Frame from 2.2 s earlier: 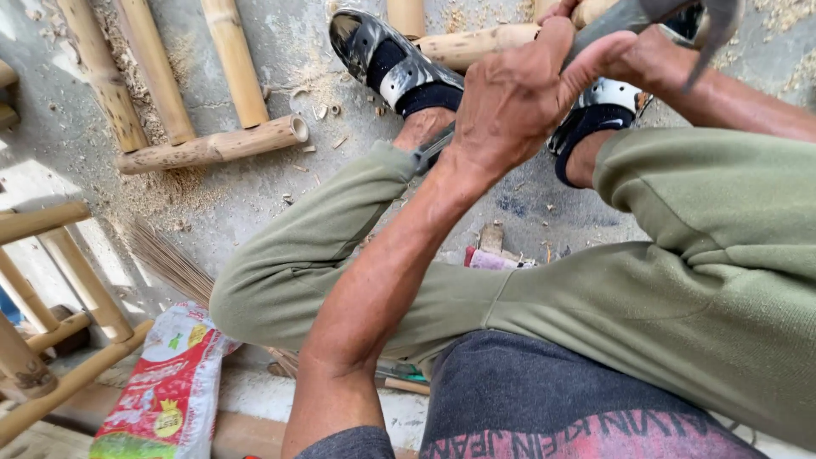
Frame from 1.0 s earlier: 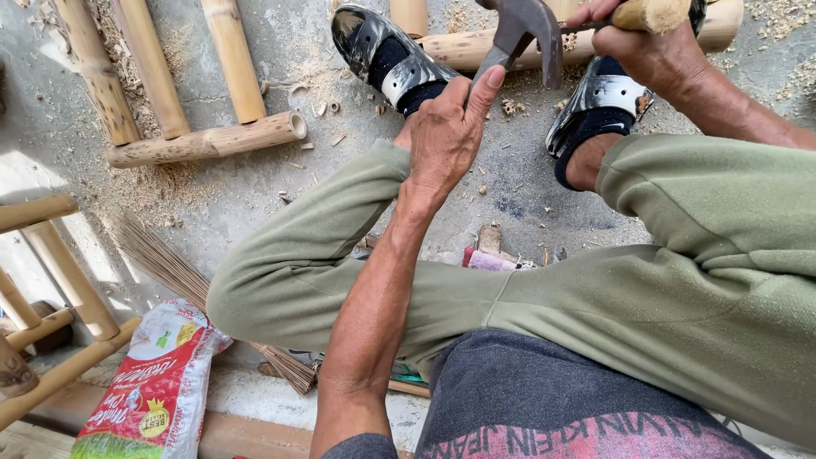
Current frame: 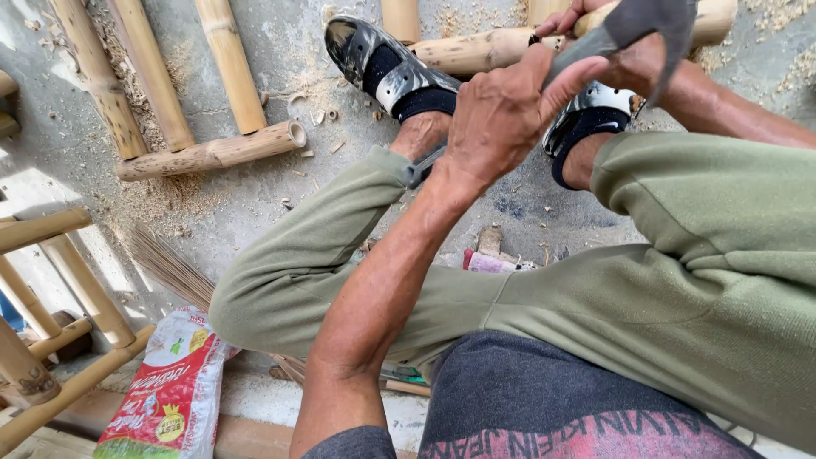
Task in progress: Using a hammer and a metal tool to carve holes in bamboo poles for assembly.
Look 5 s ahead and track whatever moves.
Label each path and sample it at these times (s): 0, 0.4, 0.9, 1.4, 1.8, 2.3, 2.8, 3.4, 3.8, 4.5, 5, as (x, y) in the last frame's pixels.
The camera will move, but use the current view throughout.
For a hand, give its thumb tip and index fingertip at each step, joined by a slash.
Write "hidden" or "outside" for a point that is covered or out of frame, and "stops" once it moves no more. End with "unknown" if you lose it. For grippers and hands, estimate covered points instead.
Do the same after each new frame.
claw hammer with gray handle: (589, 47) (531, 75) (502, 80) (596, 51) (518, 85) (470, 119) (502, 184) (511, 192) (525, 200) stops
chisel with wooden handle: (590, 23) (559, 104) (596, 34) (585, 35) (574, 105) (581, 89) (561, 119) (558, 119) (559, 114) (555, 117) (545, 113)
left hand: (584, 78)/(526, 92) (532, 112)/(497, 132) (512, 101)/(486, 121) (589, 87)/(532, 88) (522, 119)/(487, 145) (474, 143)/(459, 175) (515, 203)/(477, 211) (524, 215)/(482, 220) (541, 214)/(499, 215) (544, 210)/(495, 214) (545, 218)/(497, 222)
right hand: (557, 51)/(564, 36) (547, 84)/(543, 61) (560, 43)/(561, 38) (547, 55)/(556, 45) (561, 86)/(551, 77) (561, 88)/(555, 81) (559, 148)/(535, 115) (555, 139)/(534, 123) (548, 142)/(528, 116) (537, 146)/(536, 122) (532, 149)/(538, 129)

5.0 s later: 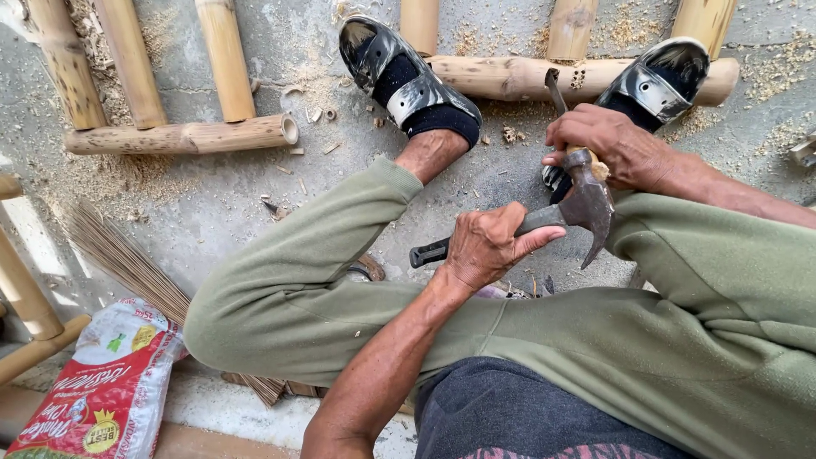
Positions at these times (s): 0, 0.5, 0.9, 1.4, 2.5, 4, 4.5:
claw hammer with gray handle: (543, 218) (540, 213) (551, 188) (513, 160) (611, 69) (595, 101) (508, 87)
chisel with wooden handle: (569, 130) (568, 122) (565, 100) (579, 123) (577, 60) (602, 76) (626, 24)
left hand: (560, 237)/(509, 235) (555, 234)/(505, 233) (567, 219)/(515, 216) (526, 183)/(493, 200) (621, 101)/(567, 88) (617, 130)/(553, 128) (515, 120)/(490, 149)
right hand: (550, 164)/(558, 145) (552, 171)/(552, 147) (547, 155)/(554, 134) (557, 152)/(551, 116) (589, 54)/(588, 56) (574, 83)/(586, 83) (574, 38)/(582, 49)

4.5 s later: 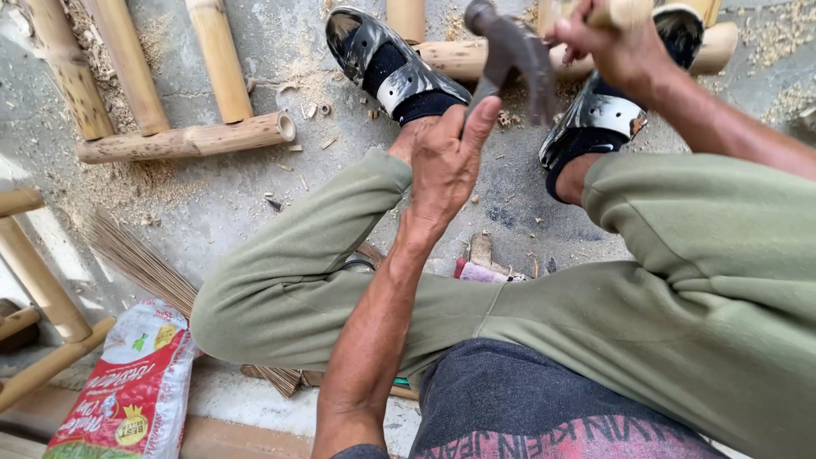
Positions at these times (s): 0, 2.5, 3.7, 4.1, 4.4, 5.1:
claw hammer with gray handle: (488, 87) (436, 142) (418, 172) (441, 141) (450, 140) (496, 66)
chisel with wooden handle: (606, 18) (801, 224) hidden (547, 38) (559, 28) outside
left hand: (496, 118)/(476, 147) (460, 138)/(460, 146) (449, 169)/(442, 191) (467, 144)/(459, 166) (475, 139)/(460, 161) (510, 84)/(488, 125)
right hand: (555, 35)/(564, 45) (797, 94)/(799, 89) unknown

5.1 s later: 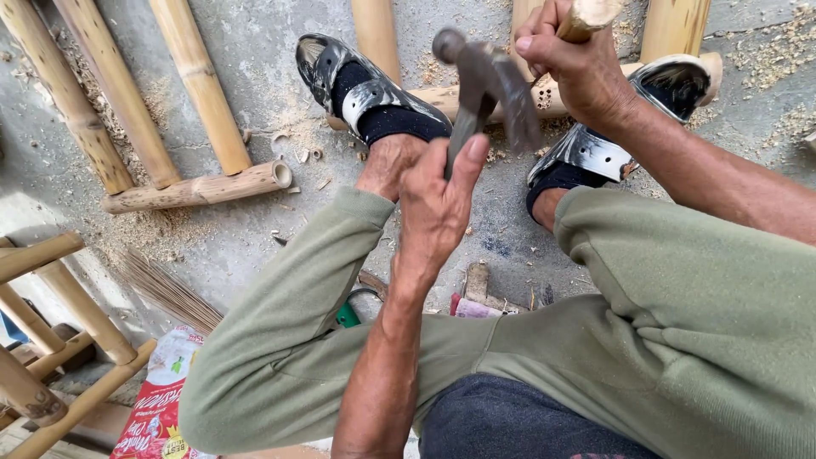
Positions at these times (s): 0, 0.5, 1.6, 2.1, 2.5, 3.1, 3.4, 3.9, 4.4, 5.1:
claw hammer with gray handle: (465, 124) (537, 59) (467, 159) (461, 161) (463, 162) (545, 98) (549, 82) (542, 105) (470, 161) (476, 159)
chisel with wooden handle: (574, 28) hidden (572, 64) (585, 71) (581, 78) hidden hidden hidden (590, 50) (556, 56)
left hand: (478, 146)/(465, 180) (548, 79)/(502, 105) (467, 177)/(457, 212) (460, 176)/(457, 211) (463, 178)/(461, 212) (548, 122)/(514, 133) (577, 151)/(558, 81) (543, 126)/(523, 122) (466, 181)/(456, 215) (466, 179)/(461, 213)
right hand: (526, 37)/(549, 54) (522, 59)/(526, 69) (569, 21)/(575, 50) (601, 28)/(605, 52) (602, 33)/(606, 57) (582, 71)/(591, 74) (571, 58)/(586, 67) (556, 66)/(564, 73) (554, 38)/(567, 67) (510, 67)/(530, 83)

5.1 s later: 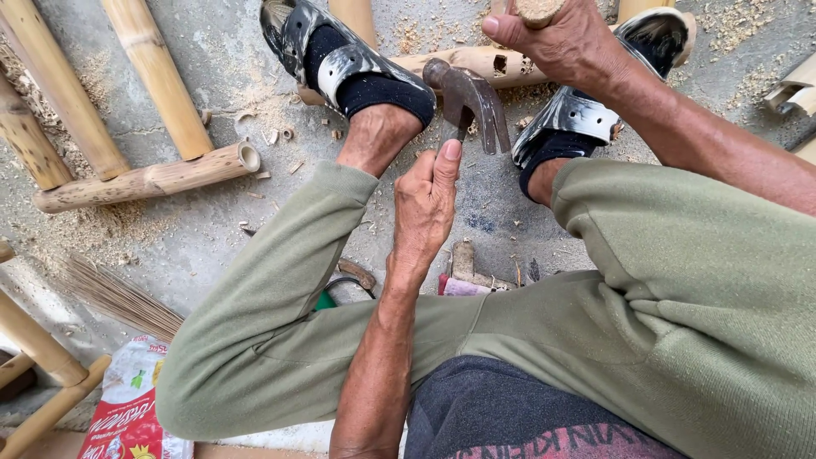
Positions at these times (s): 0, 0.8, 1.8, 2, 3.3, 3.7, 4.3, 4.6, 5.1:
claw hammer with gray handle: (459, 128) (463, 99) (504, 76) (471, 106) (462, 111) (507, 72) (504, 107) (477, 125) (452, 133)
chisel with wooden handle: (535, 13) (534, 13) (556, 7) (561, 6) (542, 12) (544, 30) (547, 57) (548, 69) (571, 6)
left hand: (451, 148)/(447, 187) (466, 120)/(457, 160) (512, 98)/(477, 125) (477, 121)/(461, 155) (465, 131)/(452, 169) (515, 96)/(486, 121) (520, 125)/(490, 137) (485, 142)/(469, 172) (446, 142)/(448, 176)
right hand: (488, 26)/(510, 44) (495, 36)/(503, 42) (492, 61)/(507, 13) (519, 42)/(524, 19) (493, 36)/(513, 32) (486, 61)/(491, 10) (493, 84)/(510, 76) (500, 93)/(514, 79) (532, 2)/(544, 16)

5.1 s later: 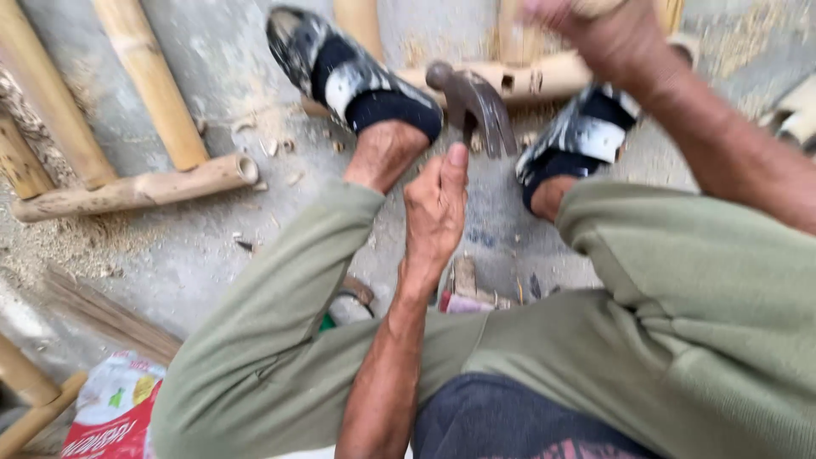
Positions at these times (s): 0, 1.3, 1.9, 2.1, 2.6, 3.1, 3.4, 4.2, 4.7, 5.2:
claw hammer with gray handle: (464, 133) (528, 83) (457, 132) (439, 120) (446, 122) (447, 128) (462, 119) (473, 80) (491, 112) (451, 119)
chisel with wooden handle: (589, 6) hidden (591, 14) outside (581, 17) (585, 17) (589, 9) (531, 38) (564, 21) (596, 5)
left hand: (458, 141)/(456, 176) (548, 101)/(513, 116) (463, 145)/(452, 172) (437, 142)/(437, 174) (441, 146)/(444, 179) (449, 150)/(447, 182) (461, 141)/(456, 170) (490, 117)/(473, 136) (488, 124)/(473, 143) (455, 133)/(453, 167)
right hand: outside/(560, 15) (509, 55)/(533, 52) (536, 23)/(546, 11) (543, 17)/(554, 15) outside/(594, 8) outside/(581, 25) (550, 8)/(559, 31) (471, 69)/(469, 9) (493, 79)/(479, 20) (561, 2)/(576, 26)

